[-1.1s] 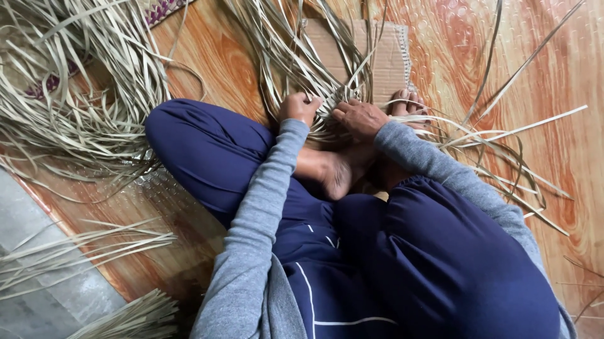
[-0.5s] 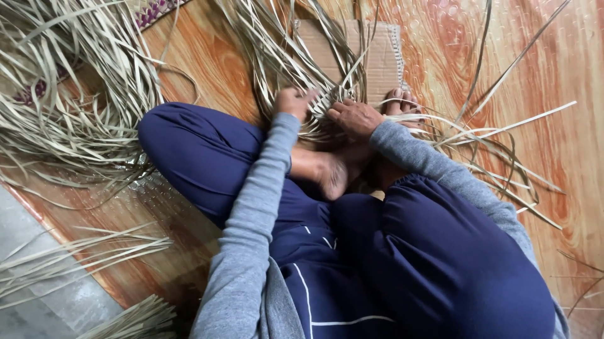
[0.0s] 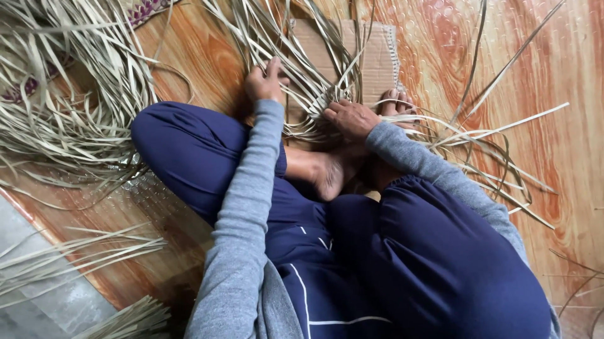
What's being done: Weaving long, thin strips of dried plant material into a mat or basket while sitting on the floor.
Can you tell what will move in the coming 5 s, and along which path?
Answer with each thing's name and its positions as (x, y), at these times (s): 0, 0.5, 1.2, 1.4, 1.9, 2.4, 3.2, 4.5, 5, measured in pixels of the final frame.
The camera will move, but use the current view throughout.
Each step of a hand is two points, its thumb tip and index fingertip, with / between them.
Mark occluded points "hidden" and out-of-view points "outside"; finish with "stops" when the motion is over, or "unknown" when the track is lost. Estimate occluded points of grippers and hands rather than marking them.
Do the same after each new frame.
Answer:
left hand: (275, 58)/(272, 65) (317, 91)/(307, 100) (314, 86)/(304, 97) (296, 67)/(288, 76) (320, 98)/(304, 97) (299, 63)/(286, 79) (329, 84)/(307, 89) (272, 21)/(259, 36) (290, 83)/(279, 92)
right hand: (335, 116)/(332, 114) (333, 116)/(332, 113) (331, 116)/(332, 113) (332, 116)/(332, 113) (332, 118)/(331, 113) (333, 117)/(331, 113) (333, 117)/(331, 114) (334, 122)/(333, 113) (341, 134)/(354, 89)

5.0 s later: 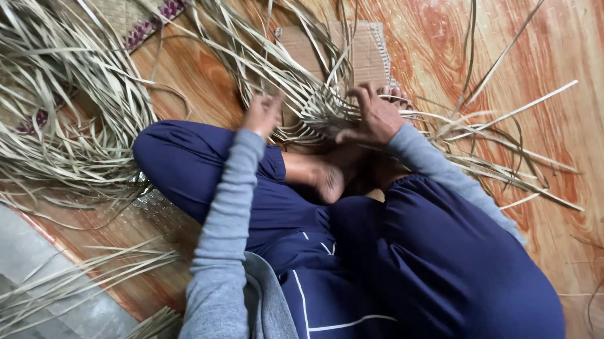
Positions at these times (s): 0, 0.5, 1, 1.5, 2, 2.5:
partly woven bundle of dried plant strips: (321, 108) (319, 115) (317, 113) (321, 103) (335, 95) (336, 107)
left hand: (284, 91)/(274, 100) (306, 92)/(294, 110) (291, 84)/(292, 94) (275, 77)/(288, 89) (335, 127)/(320, 109) (344, 78)/(329, 74)
right hand: (338, 137)/(348, 92) (345, 139)/(340, 116) (342, 131)/(352, 124) (335, 142)/(349, 120) (363, 107)/(363, 95) (364, 113)/(360, 98)

